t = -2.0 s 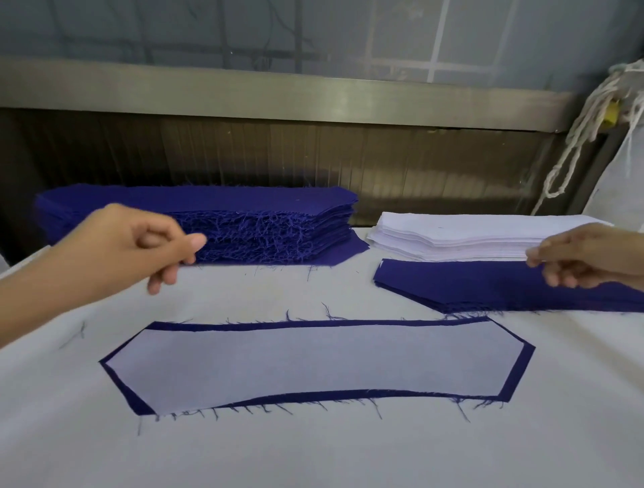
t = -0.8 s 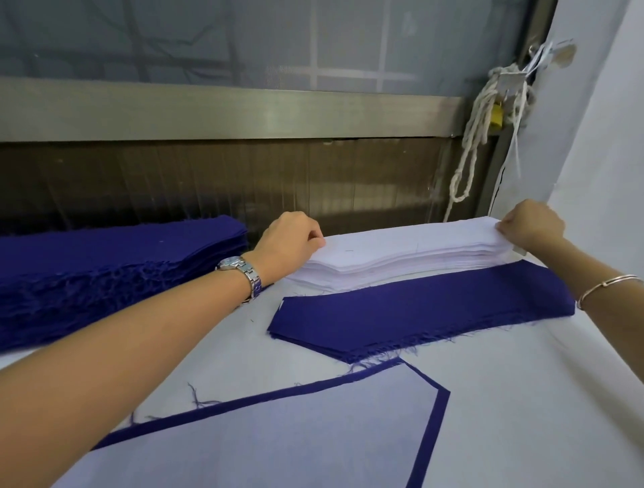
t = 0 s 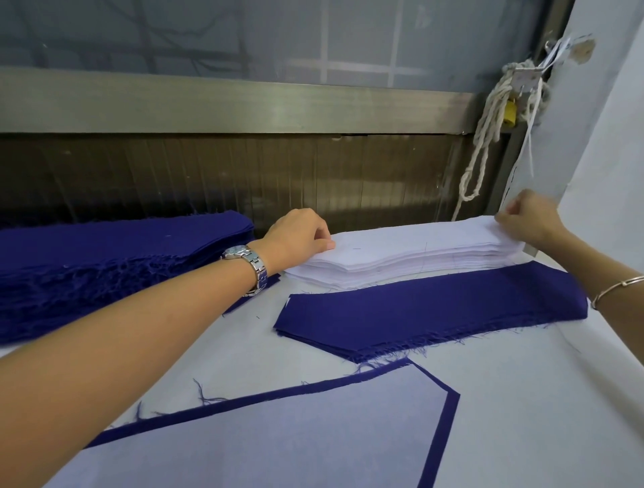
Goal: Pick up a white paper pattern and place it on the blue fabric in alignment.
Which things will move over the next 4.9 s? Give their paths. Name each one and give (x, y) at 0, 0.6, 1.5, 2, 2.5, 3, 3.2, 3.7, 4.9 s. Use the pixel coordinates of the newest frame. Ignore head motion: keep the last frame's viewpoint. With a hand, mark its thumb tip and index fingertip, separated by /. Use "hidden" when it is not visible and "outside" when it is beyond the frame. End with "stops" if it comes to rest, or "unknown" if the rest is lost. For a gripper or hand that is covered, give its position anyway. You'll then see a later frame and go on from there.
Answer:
white paper pattern: (413, 240) (409, 240) (414, 239) (420, 236) (424, 234) (432, 237) (430, 230) (352, 245) (203, 462)
left hand: (334, 240)/(330, 241) (334, 239)/(329, 242) (334, 241)/(330, 242) (330, 244)/(328, 237) (331, 241)/(326, 230) (328, 230)/(325, 229) (325, 213)/(320, 214) (187, 216)/(187, 240) outside
right hand: (502, 216)/(508, 223) (505, 217)/(512, 218) (508, 213)/(520, 225) (517, 219)/(524, 210) (529, 217)/(534, 216) (537, 220)/(541, 215) (548, 211)/(546, 202) (509, 206)/(506, 209) (419, 360)/(426, 357)

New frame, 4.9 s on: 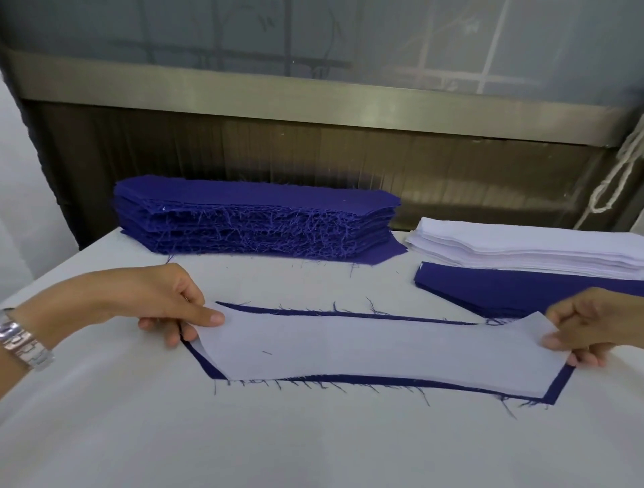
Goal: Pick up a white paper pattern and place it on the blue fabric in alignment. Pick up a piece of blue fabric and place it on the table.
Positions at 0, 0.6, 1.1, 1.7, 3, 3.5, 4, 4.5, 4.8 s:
left hand: (225, 322)/(196, 337) (227, 331)/(184, 328) (221, 327)/(184, 331) (208, 331)/(188, 332) (209, 314)/(198, 314) (210, 315)/(199, 319) (206, 318)/(191, 317) (200, 310)/(188, 301) (212, 208)/(206, 209)
right hand: (529, 338)/(533, 340) (541, 346)/(538, 343) (541, 352)/(546, 339) (540, 353)/(549, 339) (544, 350)/(546, 342) (542, 341)/(556, 342) (542, 340)/(553, 343) (542, 346)/(558, 344) (495, 275)/(512, 291)

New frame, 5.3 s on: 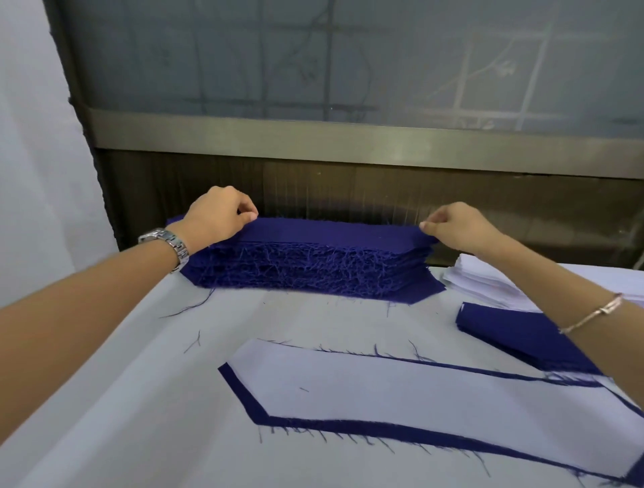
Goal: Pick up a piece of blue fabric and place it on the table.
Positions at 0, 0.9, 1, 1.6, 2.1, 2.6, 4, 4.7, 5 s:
blue fabric piece: (307, 232) (307, 230) (309, 228) (317, 218) (340, 208) (420, 366) (428, 403) (425, 402) (415, 401)
left hand: (253, 213)/(256, 212) (261, 226)/(259, 215) (260, 226)/(258, 205) (215, 207)/(211, 197) (190, 171)/(181, 177) (237, 299)/(234, 312) (243, 361)/(216, 368) (241, 351)/(202, 354) (244, 330)/(208, 345)
right hand: (419, 222)/(421, 226) (418, 215)/(420, 216) (422, 209)/(423, 210) (437, 196)/(438, 193) (495, 186)/(502, 187) (607, 351)/(589, 337) (602, 397)/(600, 389) (614, 400)/(627, 404) (621, 394)/(620, 403)

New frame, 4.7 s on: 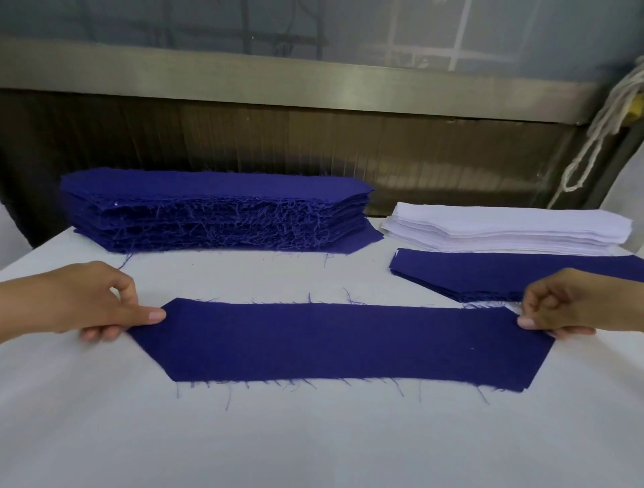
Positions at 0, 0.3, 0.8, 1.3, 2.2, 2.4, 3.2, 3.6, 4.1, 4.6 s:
blue fabric piece: (344, 341) (343, 342) (343, 343) (348, 338) (361, 343) (399, 299) (542, 246) (541, 264) (544, 269) (542, 271)
left hand: (164, 316)/(121, 324) (160, 292)/(124, 313) (169, 317)/(162, 306) (174, 319)/(201, 286) (189, 310)/(203, 307) (220, 285)/(227, 286) (400, 232)/(394, 235) (410, 248)/(399, 250) (416, 252)/(400, 265) (415, 257)/(398, 268)
right hand: (517, 321)/(528, 324) (520, 314)/(521, 323) (507, 330)/(522, 325) (519, 328)/(509, 313) (521, 314)/(507, 308) (554, 281)/(537, 283) outside outside outside outside

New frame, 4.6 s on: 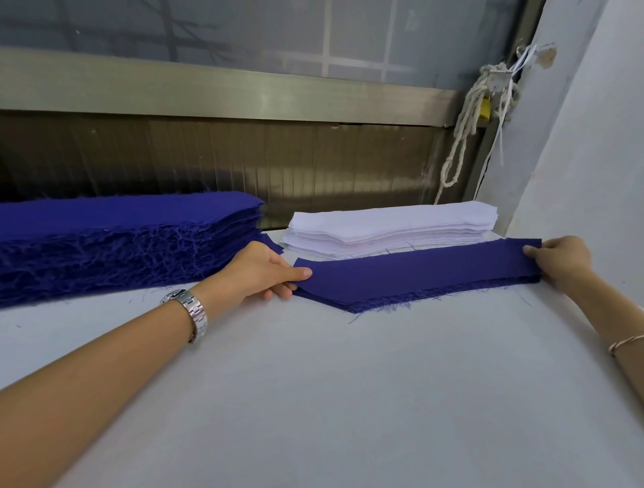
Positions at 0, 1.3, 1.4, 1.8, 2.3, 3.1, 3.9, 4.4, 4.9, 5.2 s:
blue fabric piece: (418, 273) (340, 289) stops
blue fabric piece: (116, 213) (116, 213) (116, 213) (116, 213) (119, 214) (111, 213) (104, 205) (79, 190) (144, 176) (228, 255)
left hand: (312, 270)/(297, 283) (48, 190)/(43, 187) (7, 192)/(6, 187) outside outside outside outside outside outside outside
right hand: (527, 254)/(545, 262) (314, 190)/(307, 191) (283, 185)/(277, 189) (240, 191)/(247, 192) (241, 193)/(245, 184) (245, 183)/(246, 181) (251, 180)/(248, 179) (255, 169)/(252, 169) (334, 152)/(335, 155) (412, 211)/(407, 217)

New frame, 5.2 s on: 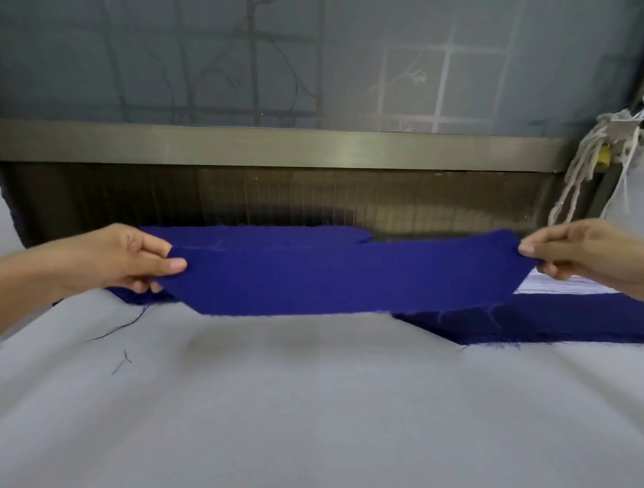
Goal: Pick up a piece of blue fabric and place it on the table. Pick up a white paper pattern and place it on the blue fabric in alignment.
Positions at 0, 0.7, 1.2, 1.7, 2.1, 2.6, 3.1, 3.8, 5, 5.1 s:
blue fabric piece: (344, 279) (382, 395) (382, 397) (382, 399) (394, 406) stops
white paper pattern: (548, 279) (548, 279) (548, 279) (548, 279) (548, 279) (548, 279) (548, 279) (584, 229) (531, 243) (529, 244)
left hand: (181, 271)/(177, 275) (227, 373)/(186, 382) (230, 372)/(202, 384) (224, 377)/(201, 369) (294, 294)/(281, 292) (411, 248)/(405, 248) (421, 247)/(413, 244) (415, 254)/(409, 255) (416, 255)/(423, 233) (415, 255)/(426, 237)
right hand: (525, 254)/(517, 259) (566, 373)/(568, 371) (568, 380)/(574, 380) (570, 386)/(578, 378) (555, 309)/(573, 317) (594, 251)/(594, 257) (616, 259)/(608, 266) (607, 257)/(606, 254) (608, 258)/(615, 255) (608, 257)/(613, 252)

